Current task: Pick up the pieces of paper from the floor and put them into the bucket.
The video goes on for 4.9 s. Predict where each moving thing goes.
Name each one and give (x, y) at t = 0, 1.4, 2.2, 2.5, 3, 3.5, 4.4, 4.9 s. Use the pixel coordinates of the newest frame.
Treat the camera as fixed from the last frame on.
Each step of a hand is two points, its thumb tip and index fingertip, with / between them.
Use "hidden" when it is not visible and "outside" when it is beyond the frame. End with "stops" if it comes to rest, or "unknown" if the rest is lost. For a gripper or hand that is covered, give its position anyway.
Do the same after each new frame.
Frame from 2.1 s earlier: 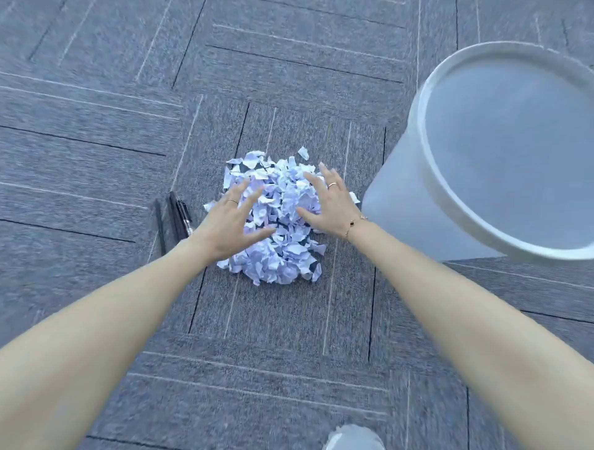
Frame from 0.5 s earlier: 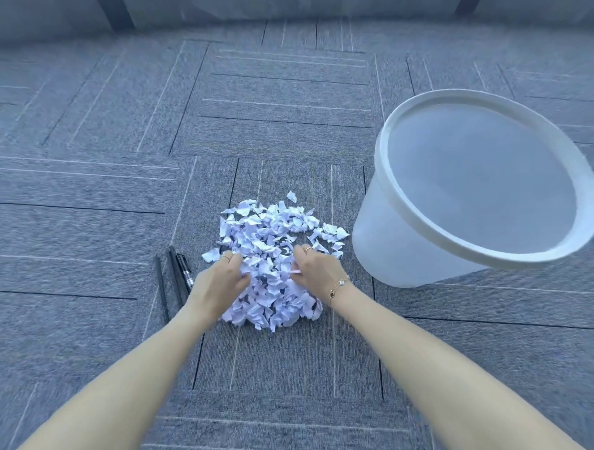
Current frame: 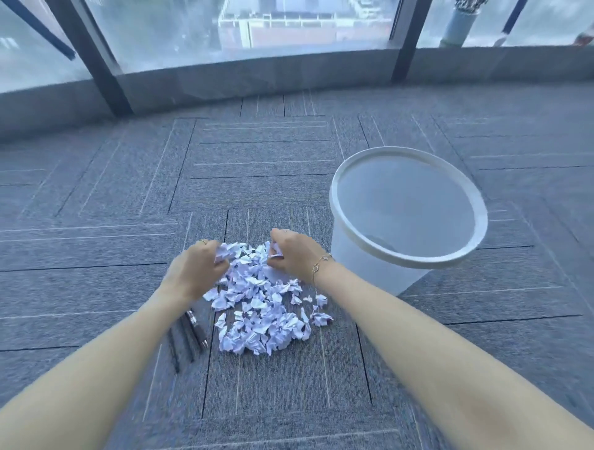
torn white paper scraps: (255, 283) (270, 299) (270, 299) (270, 299) (270, 299) (267, 300) (268, 312) (266, 308)
left hand: (228, 258)/(221, 253) (383, 195)/(376, 201) (285, 175)/(286, 181) (216, 235)/(216, 223) (227, 272)/(219, 261) (249, 260)/(239, 240) (245, 314)/(247, 297) (260, 323)/(252, 292)
right hand: (268, 255)/(276, 248) (409, 213)/(406, 217) (350, 181)/(339, 165) (290, 220)/(283, 202) (281, 269)/(278, 250) (267, 259)/(275, 231) (280, 307)/(278, 285) (273, 328)/(276, 291)

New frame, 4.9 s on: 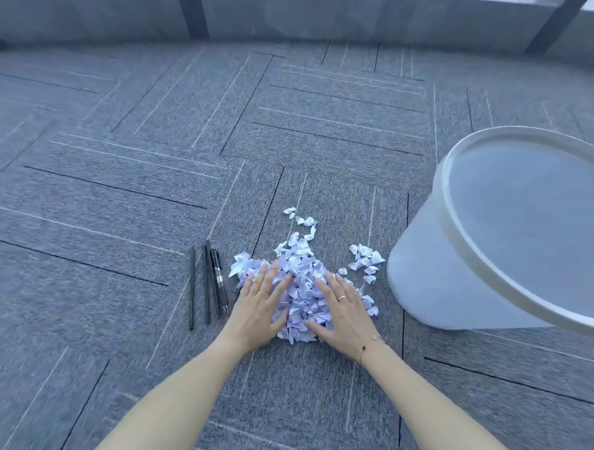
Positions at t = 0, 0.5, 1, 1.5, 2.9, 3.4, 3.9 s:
torn white paper scraps: (300, 289) (296, 275) (297, 283) (297, 289) (468, 175) (427, 258) (302, 297)
left hand: (290, 307)/(290, 269) (288, 265)/(287, 232) (285, 270)/(278, 257) (278, 280)/(268, 278) (574, 146)/(563, 148) (491, 208)/(482, 207) (513, 212)/(522, 200)
right hand: (304, 319)/(317, 276) (298, 274)/(308, 242) (304, 276)/(311, 264) (305, 293)/(319, 293) outside (560, 214)/(563, 233) (588, 220)/(576, 225)

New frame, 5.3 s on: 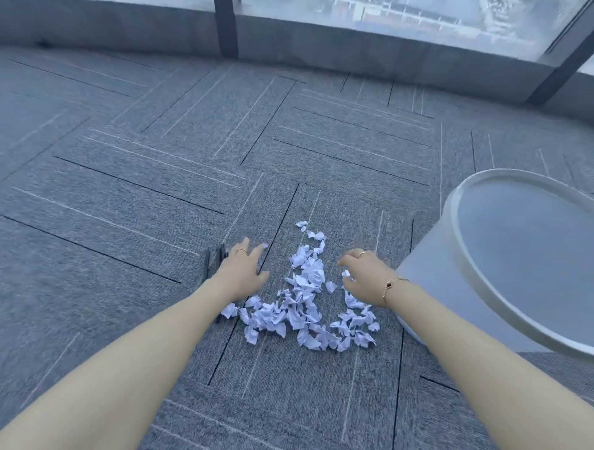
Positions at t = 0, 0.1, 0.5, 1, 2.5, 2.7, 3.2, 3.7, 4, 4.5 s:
torn white paper scraps: (302, 306) (302, 306) (302, 306) (296, 312) (299, 304) (300, 297) (293, 291) (295, 306) (294, 307) (301, 302)
left hand: (268, 270)/(263, 240) (277, 267)/(268, 237) (310, 244)/(308, 219) (314, 261)/(312, 248) (293, 307)/(281, 265) (287, 288)/(278, 249) (276, 285)/(282, 266) (268, 309)/(271, 298) (262, 301)/(257, 302) (303, 251)/(290, 252)
right hand: (346, 273)/(338, 259) (347, 277)/(339, 263) (360, 277)/(362, 253) (341, 292)/(340, 276) (305, 331)/(336, 292) (298, 309)/(323, 274) (293, 290)/(302, 273) (319, 336)/(320, 320) (326, 319)/(331, 313) (351, 259)/(364, 264)

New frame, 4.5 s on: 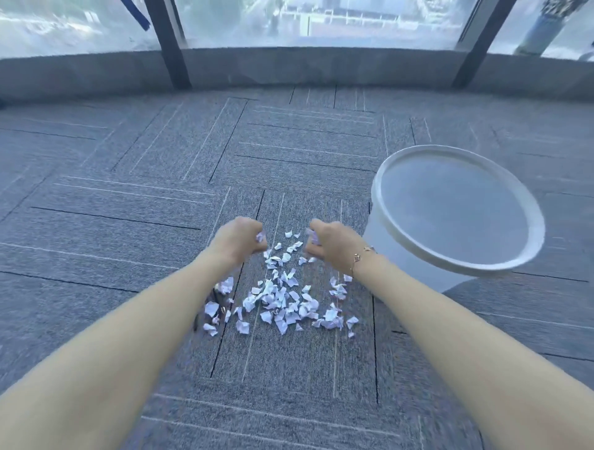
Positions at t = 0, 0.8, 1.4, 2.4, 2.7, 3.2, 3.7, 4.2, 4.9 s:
left hand: (269, 243)/(258, 246) (430, 175)/(418, 184) (409, 212)/(435, 207) (269, 206)/(272, 192) (225, 256)/(224, 233) (219, 267)/(224, 245) (230, 261)/(234, 258) (236, 288)/(238, 278) (204, 316)/(210, 297)
right hand: (307, 241)/(317, 242) (453, 196)/(457, 201) (469, 219)/(456, 202) (341, 182)/(338, 162) (297, 240)/(295, 223) (292, 260)/(288, 247) (290, 247)/(287, 228) (286, 260)/(281, 244) (304, 304)/(296, 282)

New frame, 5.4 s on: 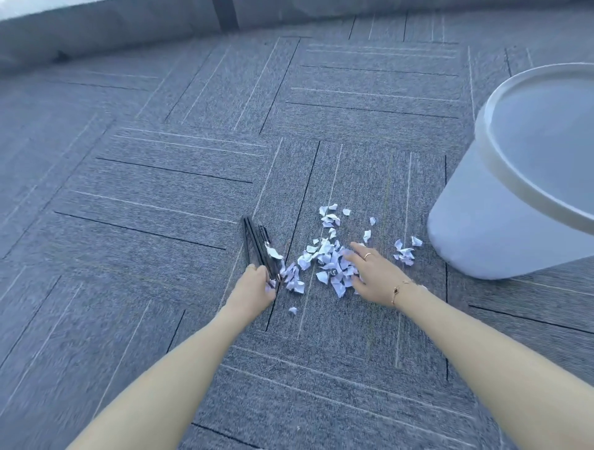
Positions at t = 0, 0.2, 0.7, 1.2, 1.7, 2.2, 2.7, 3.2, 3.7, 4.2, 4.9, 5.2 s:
torn white paper scraps: (329, 262) (331, 262) (332, 263) (337, 264) (329, 263) (330, 263) (330, 266) (331, 269) (340, 275) (336, 276) (346, 282) (339, 275)
left hand: (268, 287)/(267, 283) (267, 290)/(269, 285) (294, 264)/(293, 262) (273, 278)/(278, 272) (274, 289)/(270, 287) (298, 254)/(297, 238) (295, 278)/(291, 260) (313, 287)/(319, 271) (332, 230)/(327, 207) (335, 235)/(340, 221) (335, 303)/(323, 259) (336, 280)/(326, 242)
right hand: (354, 274)/(345, 251) (363, 276)/(351, 254) (362, 273)/(351, 253) (365, 285)/(364, 260) (353, 288)/(345, 262) (351, 281)/(346, 261) (351, 284)/(345, 263) (355, 292)/(351, 277) (389, 252)/(405, 228) (356, 278)/(355, 253) (388, 295)/(409, 263) (355, 291)/(376, 256)

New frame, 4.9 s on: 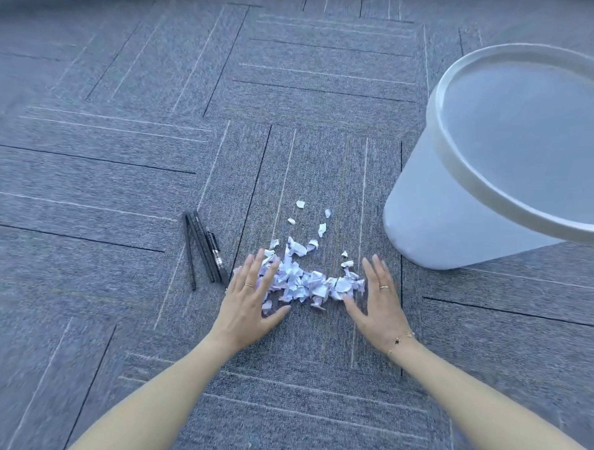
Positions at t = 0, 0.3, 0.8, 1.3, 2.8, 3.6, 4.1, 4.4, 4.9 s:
torn white paper scraps: (302, 280) (294, 272) (286, 249) (280, 247) (359, 79) (513, 137) (486, 198) stops
left hand: (289, 305)/(275, 258) (290, 280)/(278, 239) (280, 254)/(280, 231) (275, 255)/(273, 241) (346, 99)/(334, 87) (496, 144)/(485, 143) (475, 149)/(490, 136) (501, 121)/(509, 121) (396, 40)/(389, 51)
right hand: (343, 294)/(365, 258) (309, 292)/(331, 252) (290, 257)/(298, 230) (289, 254)/(290, 243) (396, 108)/(418, 104) (530, 132)/(550, 148) (522, 142)/(526, 137) (557, 130)/(547, 144) (543, 75)/(525, 46)

